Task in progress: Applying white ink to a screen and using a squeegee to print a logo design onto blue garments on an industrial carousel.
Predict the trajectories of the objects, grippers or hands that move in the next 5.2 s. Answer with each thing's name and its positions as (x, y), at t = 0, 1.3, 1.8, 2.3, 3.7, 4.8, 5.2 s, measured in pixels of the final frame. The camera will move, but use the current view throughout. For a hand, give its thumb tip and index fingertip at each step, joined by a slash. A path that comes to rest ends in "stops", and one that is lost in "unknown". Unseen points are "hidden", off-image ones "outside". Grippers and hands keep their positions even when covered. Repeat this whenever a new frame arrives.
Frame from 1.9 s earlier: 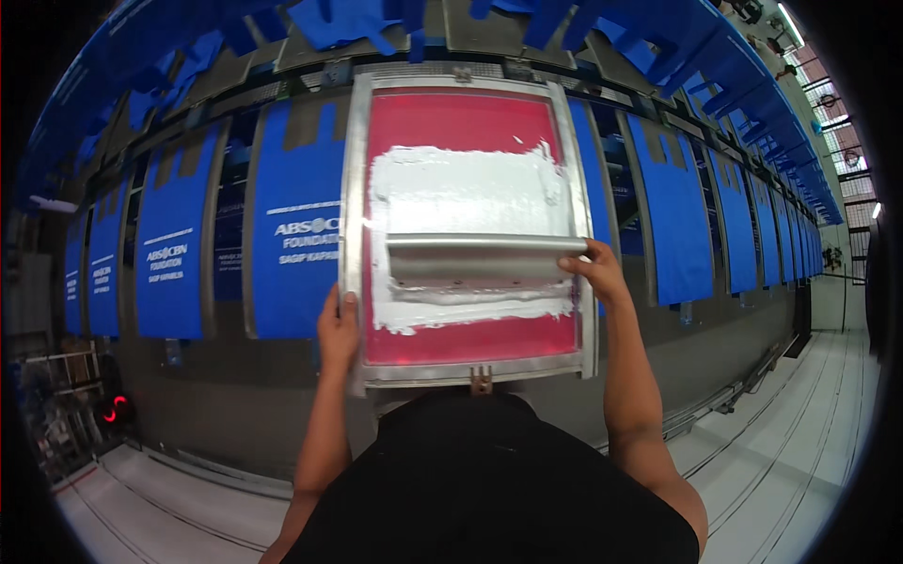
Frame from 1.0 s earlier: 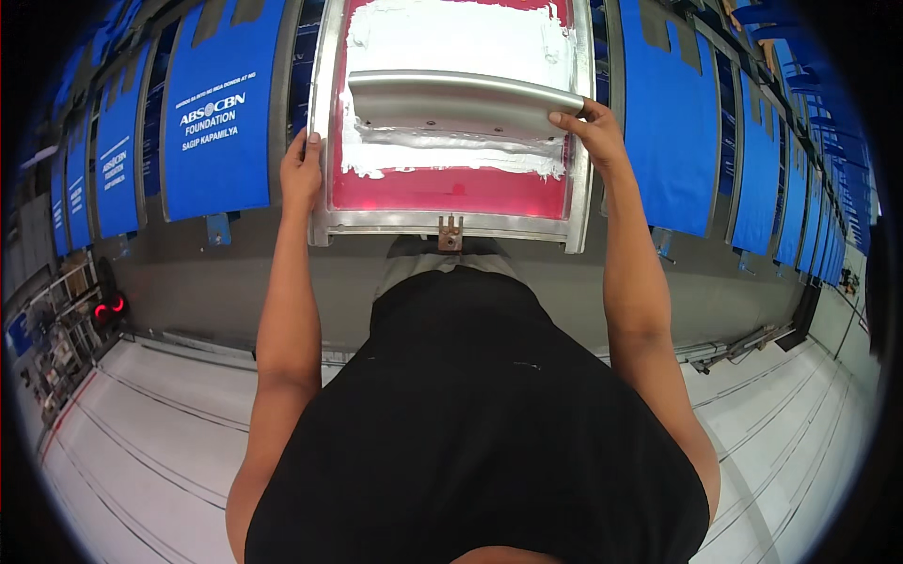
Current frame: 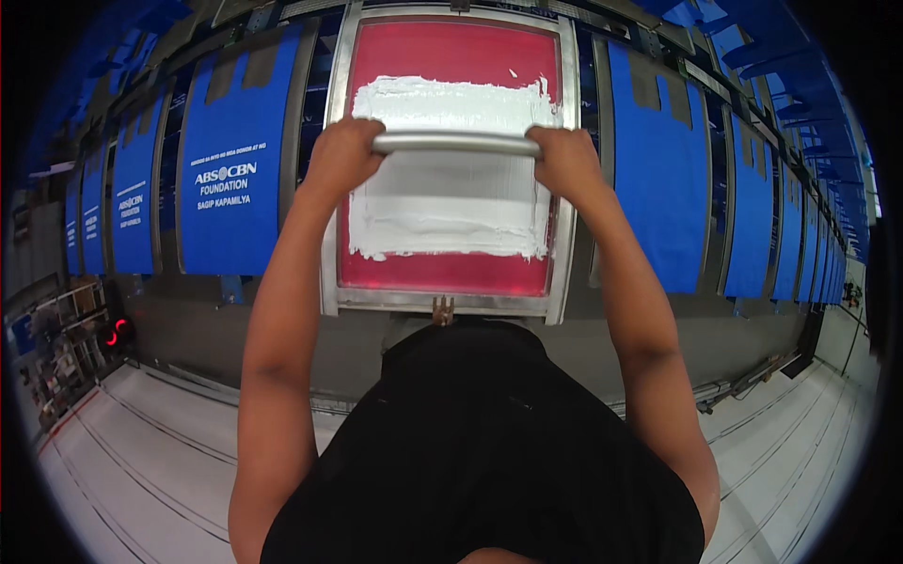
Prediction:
aluminum screen printing frame with red mesh: (451, 159) (451, 159) (451, 159) (451, 159) (445, 160) (462, 154) (568, 178)
metal-handled squeegee: (456, 147) (450, 149) (455, 122) (456, 124) (428, 78) (456, 198) (570, 222)
left hand: (379, 147)/(376, 139) (380, 159)/(375, 140) (398, 132)/(383, 114) (394, 131)/(384, 118) (452, 328)/(453, 340) (318, 220)/(306, 215) (419, 236)/(400, 221)
right hand: (548, 159)/(535, 148) (537, 170)/(525, 152) (535, 136)/(525, 123) (538, 139)/(526, 126) (494, 88)/(476, 68) (529, 211)/(534, 202) (640, 243)/(641, 227)

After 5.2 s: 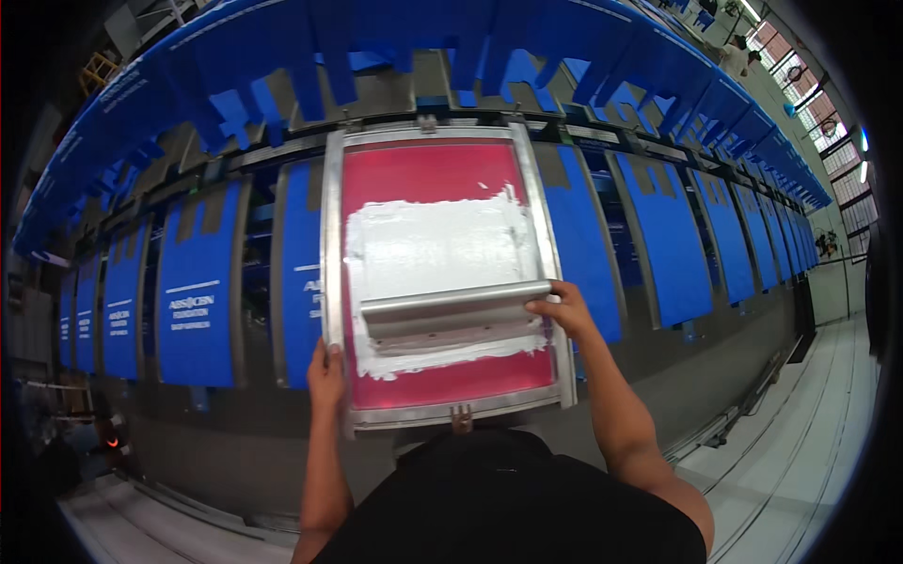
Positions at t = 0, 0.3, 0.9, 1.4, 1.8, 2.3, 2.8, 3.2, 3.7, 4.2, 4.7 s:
aluminum screen printing frame with red mesh: (443, 275) (545, 266) (543, 274) (546, 268) stops
metal-handled squeegee: (457, 313) (559, 300) (560, 293) (556, 287) (558, 291) (559, 314) (561, 246) (574, 334) (562, 314) (571, 336) (570, 333)
left hand: (333, 348)/(322, 340) (447, 331)/(434, 323) (461, 320)/(446, 315) (461, 316)/(447, 311) (458, 319)/(445, 315) (507, 325)/(489, 303) (511, 258)/(515, 237) (523, 356)/(524, 338) (515, 326)/(516, 310) (520, 347)/(525, 328) (524, 339)/(524, 321)
right hand: (528, 311)/(529, 296) (619, 299)/(616, 288) (617, 285)/(613, 275) (614, 284)/(610, 271) (615, 284)/(611, 273) (620, 315)/(616, 296) (611, 251)/(601, 236) (625, 329)/(614, 316) (609, 311)/(598, 299) (617, 329)/(604, 316) (618, 324)/(603, 312)

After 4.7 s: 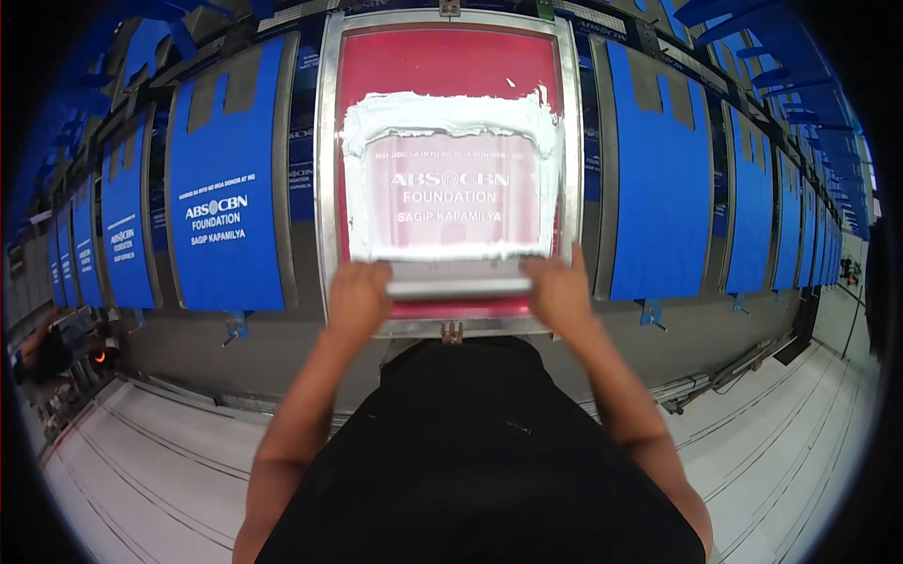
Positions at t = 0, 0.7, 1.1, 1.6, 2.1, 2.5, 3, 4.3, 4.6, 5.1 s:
aluminum screen printing frame with red mesh: (450, 173) (450, 173) (450, 173) (449, 171) (451, 179) (458, 188) (501, 194) (667, 203) (659, 202) (660, 196)
metal-handled squeegee: (456, 281) (455, 227) (437, 86) (423, 84) (459, 291) (462, 239) (520, 227) (674, 225) (667, 226) (679, 283)
left hand: (386, 280)/(388, 258) (384, 234)/(387, 216) (367, 144)/(336, 125) (461, 348)/(457, 362) (460, 337)/(457, 355) (415, 320)/(404, 324) (360, 282)/(339, 264) (588, 242)/(564, 229) (582, 244)/(559, 231) (652, 290)/(658, 270)
right hand: (540, 280)/(525, 257) (536, 235)/(521, 215) (552, 103)/(527, 81) (500, 91)/(475, 70) (507, 304)/(488, 280) (543, 252)/(546, 227) (605, 240)/(605, 220) (718, 239)/(715, 224) (714, 241)/(710, 228) (711, 289)/(708, 278)

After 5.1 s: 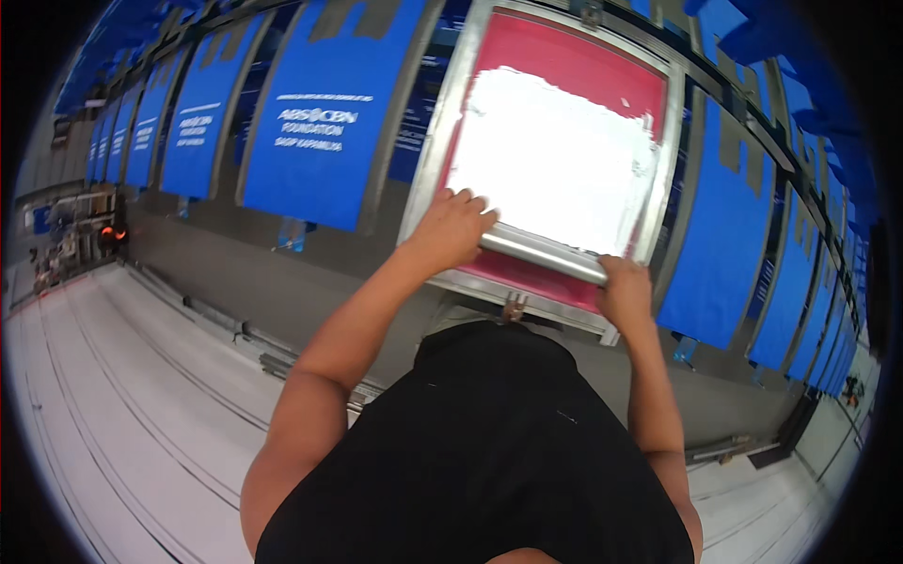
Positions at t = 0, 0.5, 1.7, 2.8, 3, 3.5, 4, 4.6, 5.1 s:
metal-handled squeegee: (539, 254) (557, 154) (533, 264) (544, 233) (546, 207) (568, 75) (557, 81) (539, 239) (558, 191)
left hand: (481, 242)/(489, 218) (491, 150)/(505, 128) (461, 257)/(479, 241) (467, 219)/(479, 200) (476, 198)/(488, 181) (503, 224)/(490, 212) (516, 325)/(507, 342) (517, 311)/(500, 328) (419, 187)/(404, 179)
right hand: (609, 288)/(606, 270) (620, 188)/(614, 170) (600, 300)/(592, 277) (614, 270)/(604, 245) (609, 241)/(602, 220) (651, 110)/(634, 88) (617, 110)/(601, 86) (598, 268)/(602, 242) (625, 223)/(626, 211)

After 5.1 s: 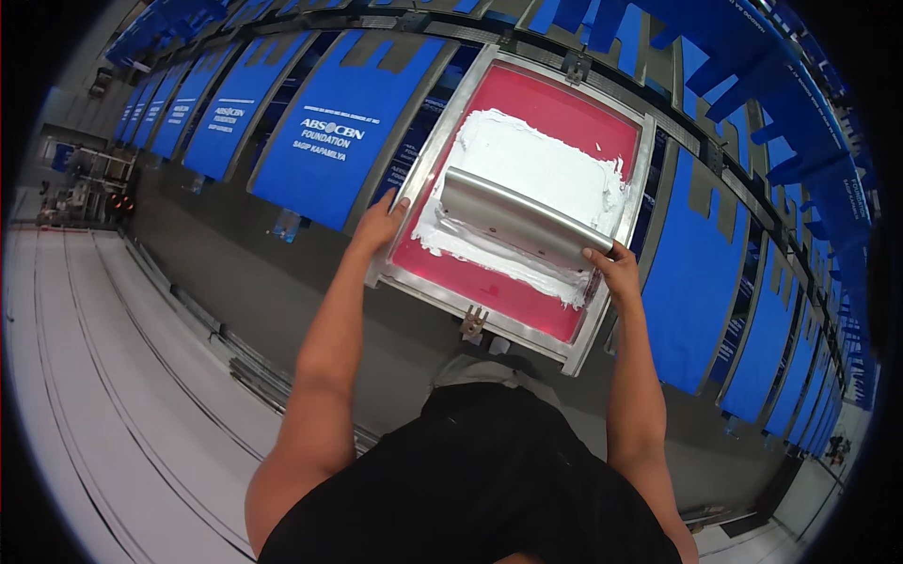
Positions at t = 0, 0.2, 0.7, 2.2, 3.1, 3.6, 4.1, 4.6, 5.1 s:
metal-handled squeegee: (526, 220) (533, 225) (532, 234) (512, 264) (503, 281) (526, 222) (504, 279) (504, 279) (514, 257)
left hand: (404, 201)/(393, 196) (404, 209)/(393, 199) (415, 213)/(412, 204) (449, 245)/(452, 209) (447, 270)/(453, 254) (471, 209)/(477, 199) (445, 267)/(461, 253) (443, 262)/(460, 252) (453, 239)/(464, 223)
right hand: (586, 252)/(590, 244) (597, 254)/(599, 242) (594, 263)/(601, 253) (587, 304)/(587, 282) (563, 318)/(560, 300) (579, 253)/(576, 242) (563, 306)/(556, 291) (562, 314)/(555, 297) (577, 292)/(569, 272)

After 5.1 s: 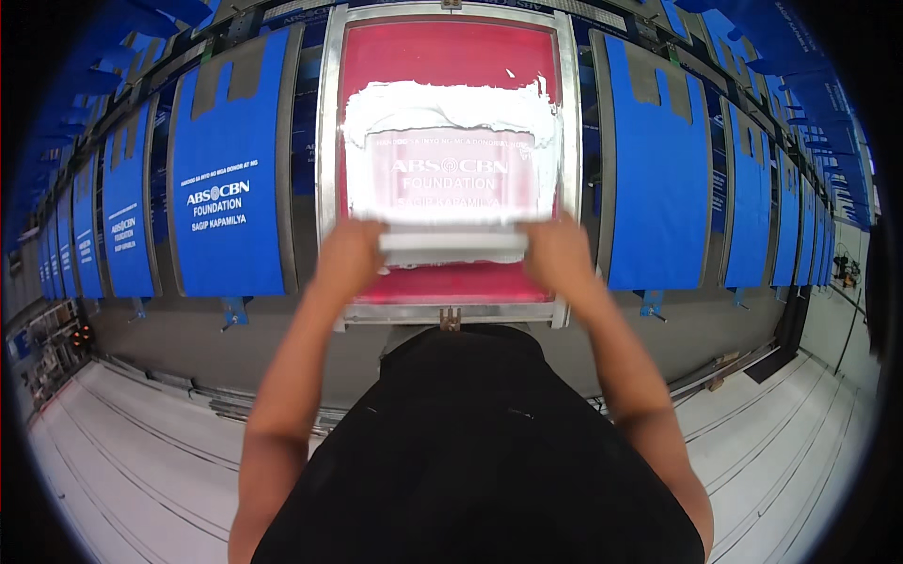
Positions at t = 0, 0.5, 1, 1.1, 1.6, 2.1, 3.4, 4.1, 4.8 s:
aluminum screen printing frame with red mesh: (449, 161) (449, 161) (449, 161) (450, 165) (447, 167) (455, 164) (472, 168) (466, 172) (472, 162)
metal-handled squeegee: (453, 243) (452, 113) (435, 85) (426, 78) (457, 277) (456, 217) (488, 194) (487, 188) (477, 250)
left hand: (377, 253)/(382, 229) (391, 133)/(380, 112) (458, 331)/(455, 345) (459, 331)/(455, 347) (461, 327)/(459, 346) (428, 304)/(410, 312) (355, 232)/(347, 220) (356, 221)/(351, 212) (411, 259)/(412, 241)
right hand: (538, 252)/(522, 231) (537, 123)/(520, 107) (514, 90)/(494, 68) (496, 81)/(473, 59) (496, 295)/(480, 272) (536, 228)/(540, 207) (561, 206)/(567, 190) (559, 201)/(564, 184) (548, 264)/(535, 244)

